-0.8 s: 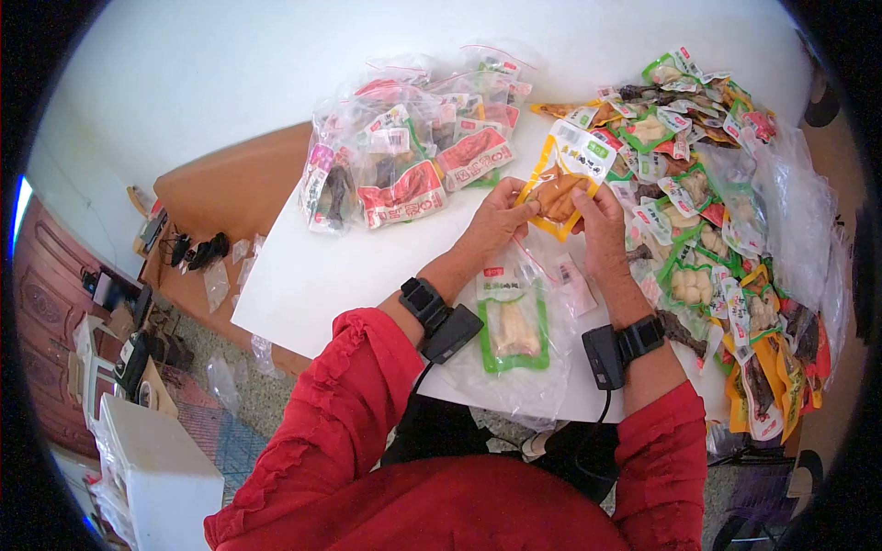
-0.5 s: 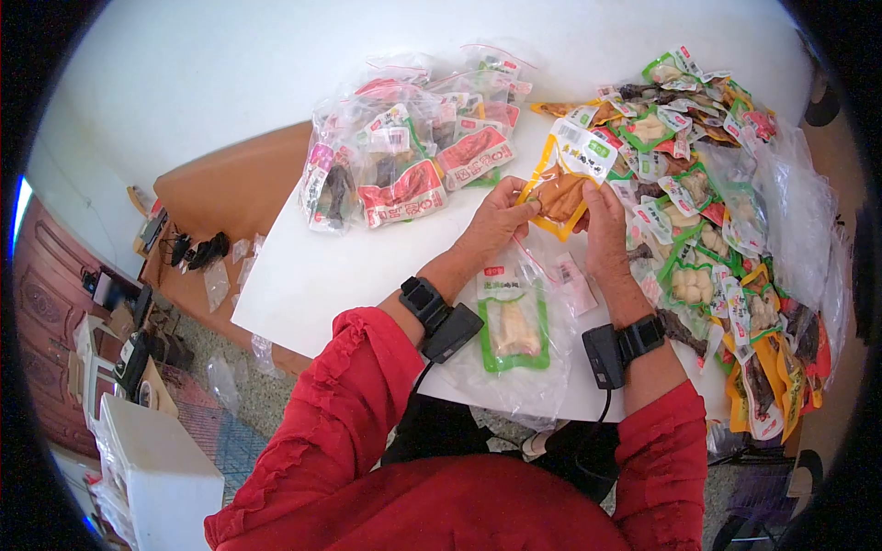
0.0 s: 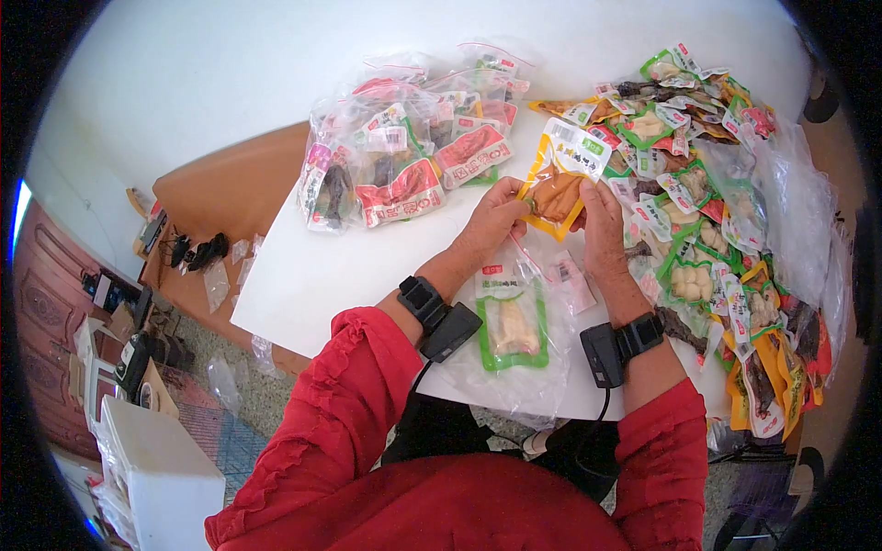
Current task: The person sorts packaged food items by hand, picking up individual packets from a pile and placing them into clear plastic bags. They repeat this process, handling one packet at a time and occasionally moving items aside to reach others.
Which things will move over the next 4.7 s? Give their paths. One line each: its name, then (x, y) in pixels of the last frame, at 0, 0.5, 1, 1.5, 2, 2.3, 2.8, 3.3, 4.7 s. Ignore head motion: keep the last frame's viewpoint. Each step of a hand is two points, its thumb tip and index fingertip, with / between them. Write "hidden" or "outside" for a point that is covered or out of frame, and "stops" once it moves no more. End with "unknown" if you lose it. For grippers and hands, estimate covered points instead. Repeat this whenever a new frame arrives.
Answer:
right hand: (589, 179)/(571, 184) (588, 180)/(570, 181) (584, 182)/(569, 180) (584, 182)/(568, 183) (584, 180)/(567, 182) (583, 180)/(567, 182) (583, 180)/(565, 183) (572, 186)/(566, 177) (573, 189)/(577, 168)

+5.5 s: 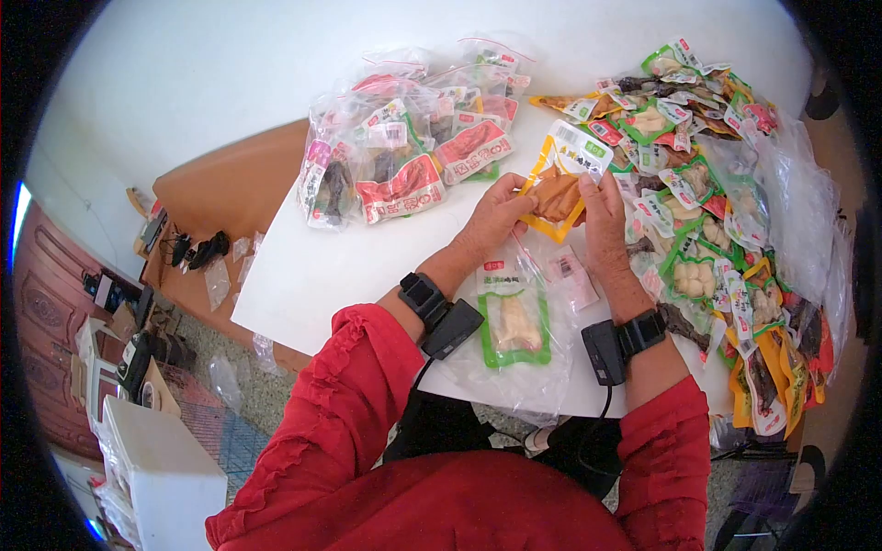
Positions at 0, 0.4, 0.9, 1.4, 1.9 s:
yellow and white snack packet: (565, 182) (570, 183) (582, 174) (579, 163) (581, 165)
clear zip bag with green packet: (518, 322) (518, 322) (518, 322) (526, 315) (548, 317)
left hand: (535, 199)/(534, 194) (534, 199)/(535, 193) (527, 181)/(518, 161) (533, 217)/(536, 209) (566, 183)/(536, 180)
right hand: (582, 178)/(581, 173) (603, 170)/(591, 177) (624, 170)/(608, 177) (618, 169)/(606, 162) (613, 172)/(605, 154)

